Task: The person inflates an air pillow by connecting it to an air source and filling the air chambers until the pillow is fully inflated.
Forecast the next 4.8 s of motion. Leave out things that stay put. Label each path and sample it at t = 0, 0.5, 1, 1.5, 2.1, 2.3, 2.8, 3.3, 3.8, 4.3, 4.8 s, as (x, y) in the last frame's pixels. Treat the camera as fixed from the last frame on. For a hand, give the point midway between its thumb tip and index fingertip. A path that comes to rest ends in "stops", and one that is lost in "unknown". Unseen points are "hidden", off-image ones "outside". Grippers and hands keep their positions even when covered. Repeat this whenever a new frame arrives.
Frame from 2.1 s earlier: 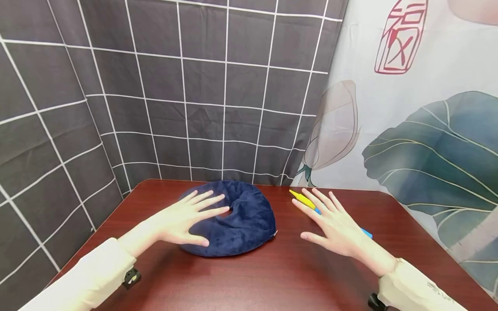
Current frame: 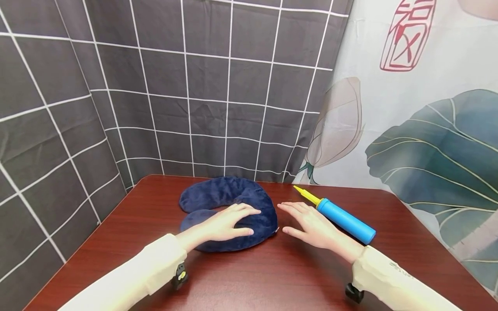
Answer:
left hand: (260, 224) (260, 232) (255, 240) (250, 245) (246, 250) (244, 250) (256, 242) (255, 248) (253, 253) stops
right hand: (284, 219) (282, 224) (279, 231) (275, 242) (271, 248) (271, 251) (269, 251) (271, 253) (272, 257) (277, 251) (280, 237)

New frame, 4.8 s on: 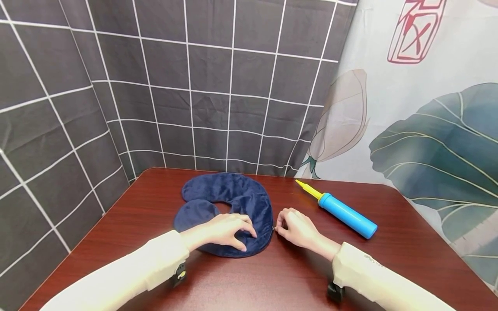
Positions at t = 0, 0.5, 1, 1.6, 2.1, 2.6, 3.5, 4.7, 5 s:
left hand: (254, 246) (250, 249) (246, 251) (251, 247) (262, 247) (262, 249) (258, 254) (254, 259) (252, 260)
right hand: (281, 230) (277, 231) (276, 234) (276, 230) (276, 229) (277, 222) (274, 204) (267, 191) (266, 192)

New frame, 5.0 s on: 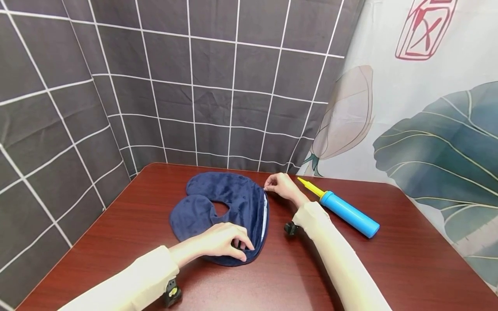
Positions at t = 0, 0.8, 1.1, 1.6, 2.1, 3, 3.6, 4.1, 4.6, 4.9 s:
left hand: (253, 257) (256, 247) (256, 246) (261, 240) (269, 236) (261, 230) (246, 217) (237, 224) (242, 221) (241, 220)
right hand: (268, 189) (272, 193) (271, 201) (270, 208) stops

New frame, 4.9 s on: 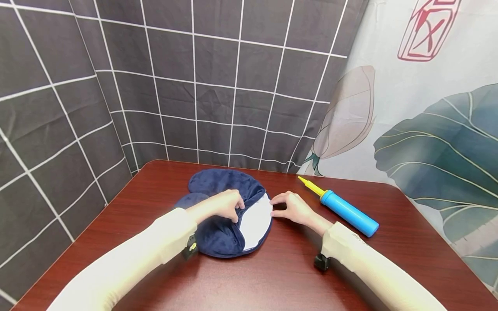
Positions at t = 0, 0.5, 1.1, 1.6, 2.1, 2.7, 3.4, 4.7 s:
left hand: (242, 217) (243, 219) (243, 220) (243, 220) (243, 220) (244, 220) (244, 221) (258, 217)
right hand: (273, 210) (272, 209) (254, 217) (254, 216) (256, 214) (260, 213) (258, 215) (263, 213)

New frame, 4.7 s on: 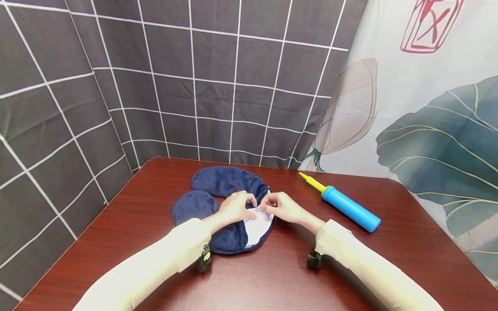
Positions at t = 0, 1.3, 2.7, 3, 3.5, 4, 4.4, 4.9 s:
blue hand pump with yellow nozzle: (344, 204) (344, 204) (344, 204) (344, 204) (342, 203) (339, 203) (329, 205) (322, 210)
right hand: (264, 209) (266, 214) (316, 182) (325, 185) (331, 193) (328, 193) (318, 198) (311, 207)

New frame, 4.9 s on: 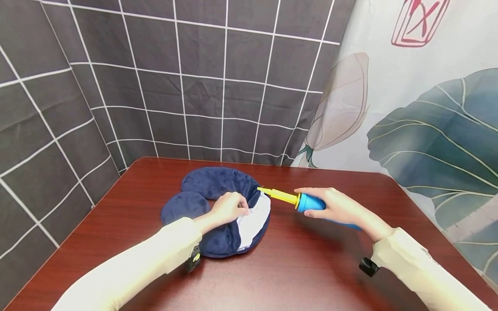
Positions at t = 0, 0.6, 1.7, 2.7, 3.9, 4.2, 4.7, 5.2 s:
blue hand pump with yellow nozzle: (316, 207) (311, 217) (311, 220) (305, 219) (307, 216) stops
left hand: (251, 213) (251, 212) (251, 213) (250, 212) (249, 213) (249, 213) (266, 202) (284, 207)
right hand: (304, 204) (298, 216) (298, 221) (294, 217) (302, 220) stops

